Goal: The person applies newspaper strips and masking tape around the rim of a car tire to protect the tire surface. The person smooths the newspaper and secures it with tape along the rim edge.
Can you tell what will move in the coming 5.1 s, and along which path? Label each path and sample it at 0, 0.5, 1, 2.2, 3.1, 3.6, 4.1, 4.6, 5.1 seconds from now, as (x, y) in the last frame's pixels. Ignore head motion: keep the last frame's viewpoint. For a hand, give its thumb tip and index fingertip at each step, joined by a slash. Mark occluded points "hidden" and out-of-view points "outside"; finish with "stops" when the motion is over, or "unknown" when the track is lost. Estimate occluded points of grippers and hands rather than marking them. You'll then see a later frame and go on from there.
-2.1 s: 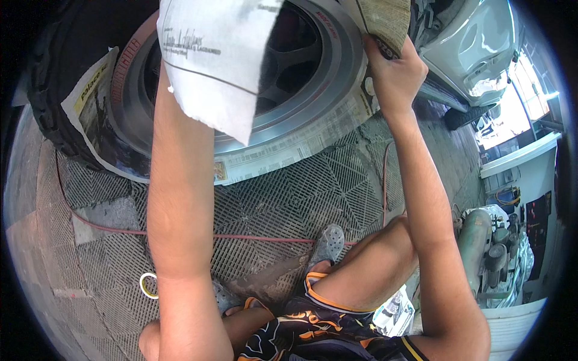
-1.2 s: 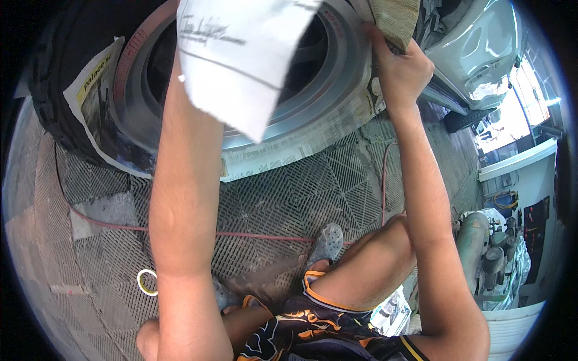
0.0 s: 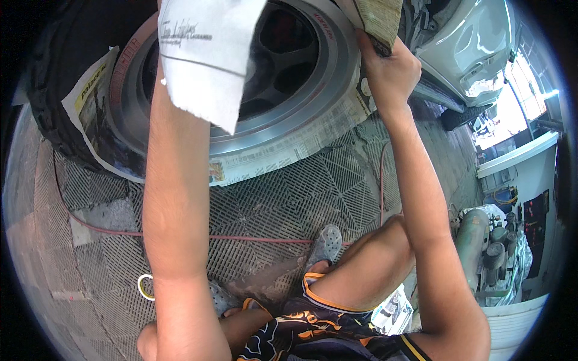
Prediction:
folded newspaper strip with tan picture: (212, 50) (314, 43) (336, 38) (370, 33) (386, 21) (396, 26) (390, 19) (355, 36) (360, 30)
right hand: (360, 34)/(372, 32) (367, 61)/(382, 57) (367, 68)/(379, 68) (367, 66)/(380, 68) (365, 70)/(383, 68) (364, 70)/(384, 70) (360, 66)/(388, 65) (367, 49)/(380, 45) (364, 49)/(379, 50)

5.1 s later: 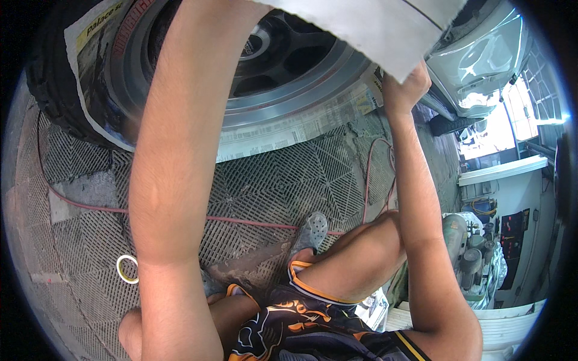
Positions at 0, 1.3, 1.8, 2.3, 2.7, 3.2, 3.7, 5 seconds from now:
folded newspaper strip with tan picture: (393, 27) (187, 39) outside (279, 42) (309, 37) (316, 32) (280, 35) (298, 39)
right hand: (384, 44)/(397, 49) (382, 52)/(389, 46) (381, 56)/(388, 45) (384, 44)/(393, 52) (379, 43)/(395, 51) (386, 33)/(402, 33) (386, 30)/(399, 34) (384, 31)/(395, 36)

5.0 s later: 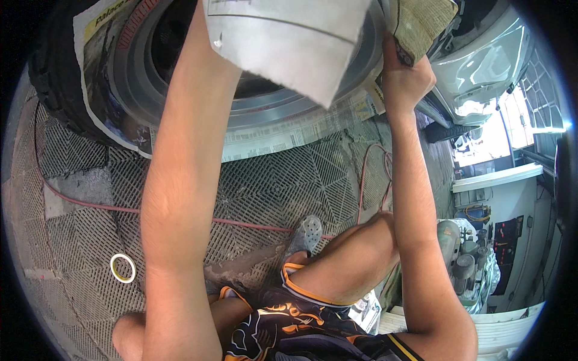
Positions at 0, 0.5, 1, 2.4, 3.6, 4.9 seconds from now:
folded newspaper strip with tan picture: (303, 41) (295, 28) (412, 12) (415, 9) (415, 5) (419, 9)
right hand: (385, 36)/(397, 41) (383, 33)/(395, 37) (384, 41)/(397, 40) (388, 35)/(401, 35) (386, 40)/(414, 39) (379, 63)/(410, 63)

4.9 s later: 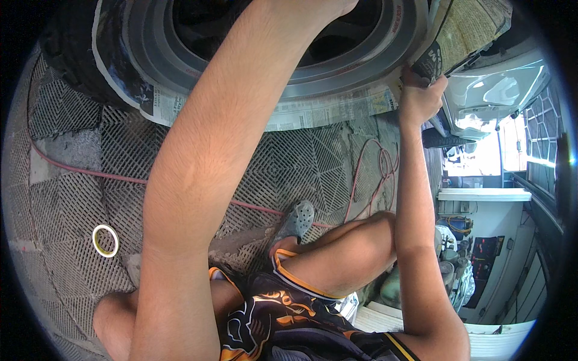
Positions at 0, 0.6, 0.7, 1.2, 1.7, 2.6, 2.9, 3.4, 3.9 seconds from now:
folded newspaper strip with tan picture: (462, 29) (464, 35) (463, 34) (459, 42) (456, 32) (461, 33) hidden hidden hidden
right hand: (403, 65)/(433, 72) (393, 73)/(423, 79) (397, 70)/(427, 77) (398, 74)/(424, 81) (406, 62)/(439, 72) (425, 25)/(451, 33) (428, 25)/(439, 24) (425, 23)/(439, 26) (427, 22)/(439, 21)

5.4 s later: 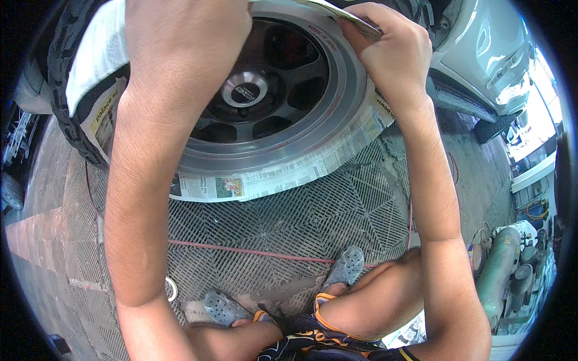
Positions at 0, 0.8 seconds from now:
folded newspaper strip with tan picture: (280, 7) (98, 65)

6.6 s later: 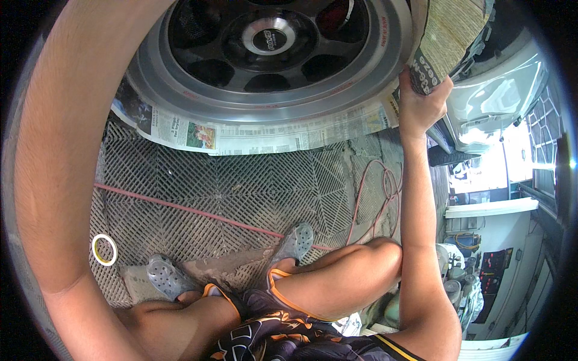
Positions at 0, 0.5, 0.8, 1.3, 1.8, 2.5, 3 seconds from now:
folded newspaper strip with tan picture: (447, 36) (451, 33) (448, 38) (446, 38) (447, 31) outside outside
right hand: (403, 68)/(436, 66) (407, 66)/(440, 66) (417, 62)/(449, 62) (402, 72)/(435, 67) (410, 53)/(453, 52) (413, 20)/(427, 12) (436, 24)/(446, 18)

